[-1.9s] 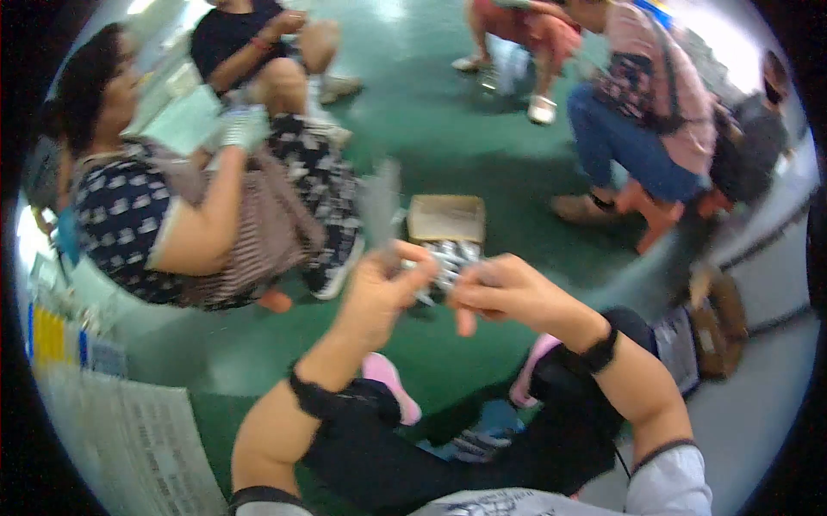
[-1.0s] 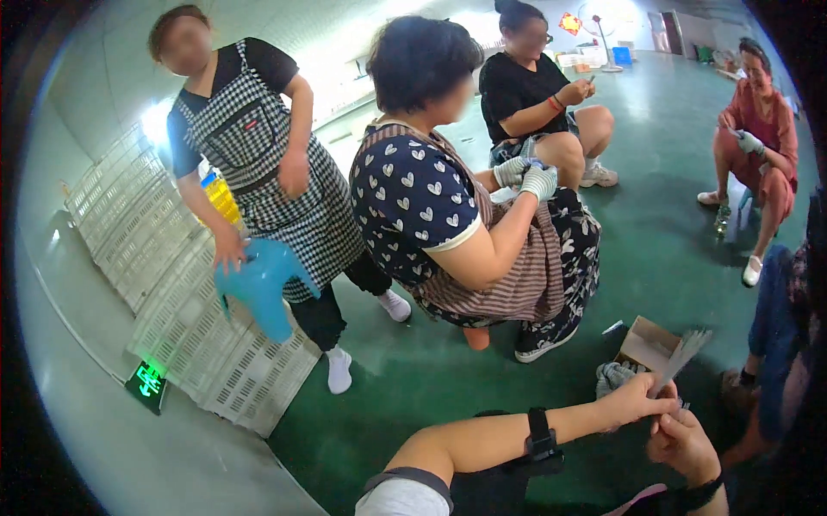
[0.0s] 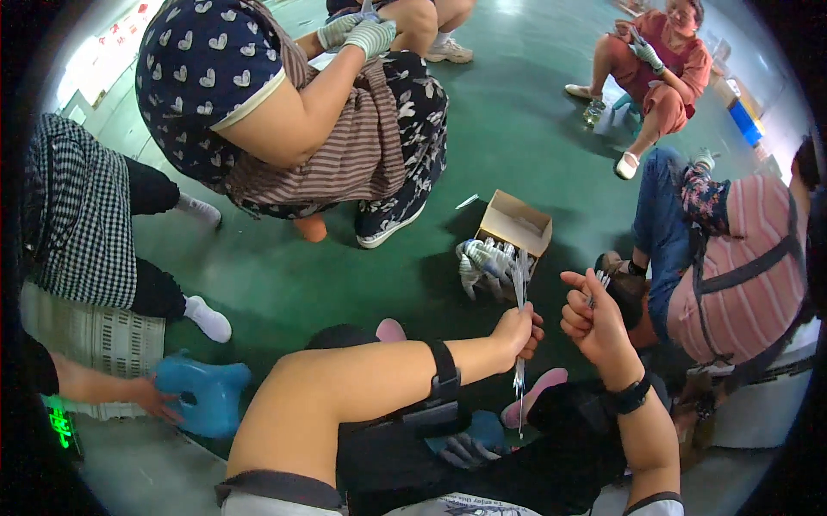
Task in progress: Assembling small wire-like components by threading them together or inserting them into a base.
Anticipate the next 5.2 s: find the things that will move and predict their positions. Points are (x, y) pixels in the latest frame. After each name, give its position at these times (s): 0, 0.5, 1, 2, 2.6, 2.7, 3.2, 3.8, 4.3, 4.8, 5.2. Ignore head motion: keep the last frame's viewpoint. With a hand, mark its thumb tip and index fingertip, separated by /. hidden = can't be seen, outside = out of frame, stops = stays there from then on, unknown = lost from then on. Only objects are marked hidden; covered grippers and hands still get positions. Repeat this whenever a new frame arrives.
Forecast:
bundle of long silver wires: (521, 322) (553, 340) (548, 340) (509, 217) (560, 257) (560, 258) (579, 285) (567, 267) (568, 275) (548, 255) (534, 254)
bundle of short metal pins: (598, 284) (616, 276) (629, 283) (604, 383) (594, 308) (595, 310) (627, 289) (641, 268) (641, 267) (679, 268) (587, 327)
single thin silver wire strip: hidden hidden hidden (531, 365) (570, 320) (572, 321) (610, 271) (603, 263) (606, 265) (636, 298) (568, 331)
left hand: (530, 302)/(540, 321) (566, 317)/(572, 342) (562, 306)/(568, 329) (506, 182)/(520, 214) (578, 264)/(584, 281) (577, 264)/(578, 289) (589, 291)/(580, 319) (584, 270)/(581, 299) (587, 278)/(579, 305) (569, 274)/(563, 295) (559, 273)/(561, 281)
right hand: (592, 270)/(567, 278) (611, 264)/(587, 270) (620, 271)/(601, 274) (587, 414)/(580, 416) (568, 321)/(560, 325) (572, 321)/(566, 329) (600, 284)/(586, 289) (616, 259)/(601, 258) (621, 255)/(603, 255) (663, 256)/(649, 258) (569, 330)/(555, 331)

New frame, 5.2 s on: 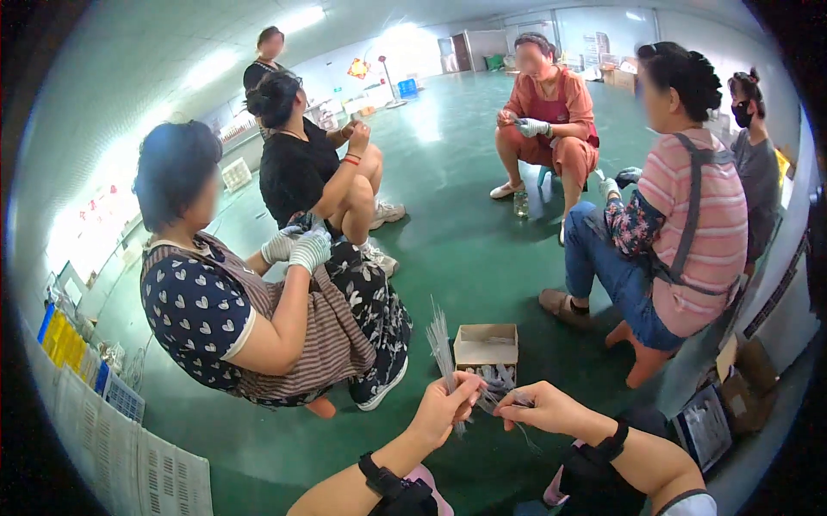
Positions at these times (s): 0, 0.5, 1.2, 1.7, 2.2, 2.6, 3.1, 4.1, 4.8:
bundle of long silver wires: (447, 372) (457, 379) (458, 378) (463, 376) (365, 348) (464, 391) (447, 376) (435, 370) (440, 370)
bundle of short metal pins: (522, 401) (518, 401) (522, 394) (523, 391) (547, 359) (536, 372) (538, 370) (524, 389) (534, 373)
single thin silver wire strip: (504, 412) (501, 409) (509, 408) (515, 412) (409, 339) (502, 387) (495, 390) (483, 389) (490, 384)
left hand: (471, 376)/(481, 380) (479, 384)/(486, 394) (479, 381)/(488, 390) (491, 394)/(493, 393) (389, 338)/(388, 340) (490, 398)/(488, 395) (480, 390)/(481, 391) (466, 374)/(467, 374) (470, 376)/(471, 379)
right hand: (503, 411)/(497, 415) (501, 415)/(497, 419) (502, 407)/(498, 414) (502, 404)/(498, 412) (522, 373)/(519, 383) (515, 378)/(501, 392) (511, 380)/(505, 386) (499, 399)/(495, 393) (511, 383)/(501, 385)

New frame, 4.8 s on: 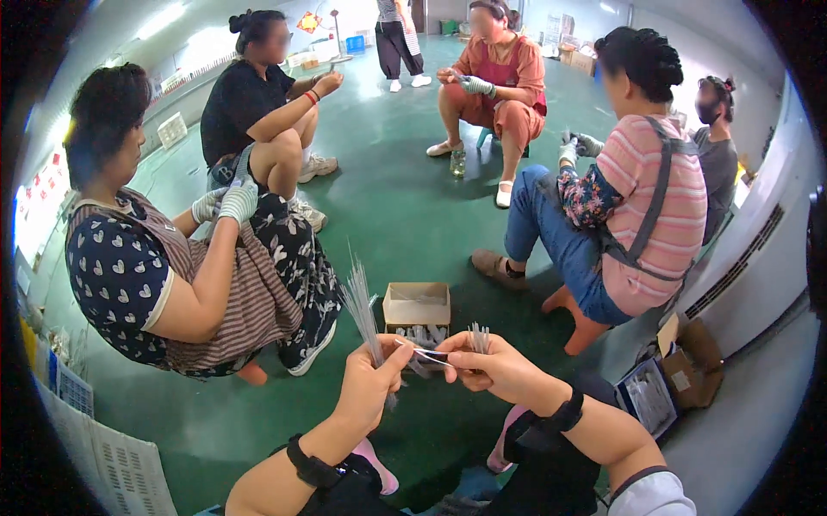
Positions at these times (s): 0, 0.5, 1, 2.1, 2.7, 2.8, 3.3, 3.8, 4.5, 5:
bundle of short metal pins: (479, 343) (473, 354) (475, 340) (467, 362) (480, 348) (478, 346) (478, 337) (479, 335) (494, 337) (484, 347)
single thin silver wire strip: (430, 355) (423, 347) (428, 347) (423, 342) (427, 344) (425, 344) (422, 341) (427, 341) (436, 335) (431, 344)
left hand: (408, 346)/(409, 349) (400, 342)/(400, 345) (400, 337)/(402, 340) (392, 331)/(394, 336) (396, 335)/(396, 339) (395, 336)/(394, 340) (394, 335)/(394, 339) (394, 334)/(395, 339) (401, 333)/(413, 334) (407, 338)/(408, 342)
right hand: (454, 354)/(442, 356) (449, 364)/(448, 345) (454, 354)/(446, 360) (448, 361)/(448, 344) (450, 354)/(455, 349) (449, 354)/(453, 353) (452, 346)/(451, 359) (456, 342)/(458, 354) (462, 341)/(463, 337) (453, 352)/(455, 353)

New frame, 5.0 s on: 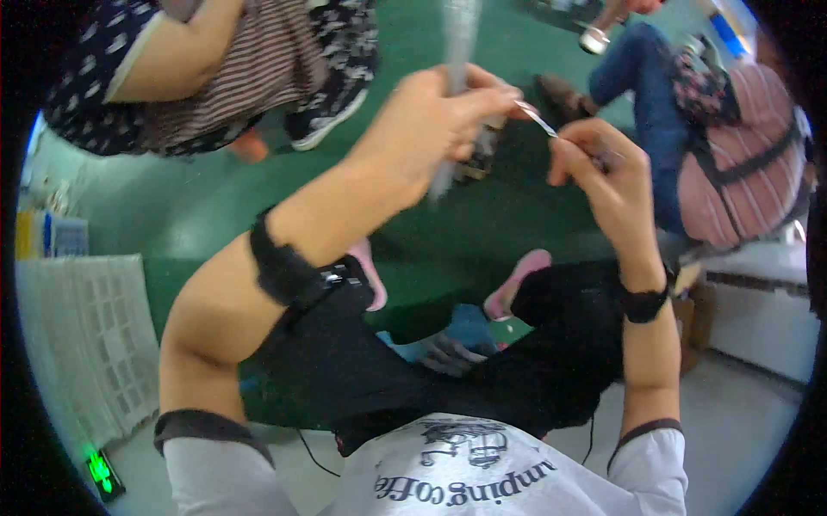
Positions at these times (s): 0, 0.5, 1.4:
bundle of short metal pins: (606, 159) (588, 152) (574, 168)
single thin silver wire strip: (539, 120) (525, 126) (527, 139)
left hand: (514, 93)/(507, 102) (504, 96)/(503, 108) (502, 98)/(513, 126)
right hand: (562, 145)/(560, 149) (551, 153)/(549, 171) (542, 169)/(536, 176)

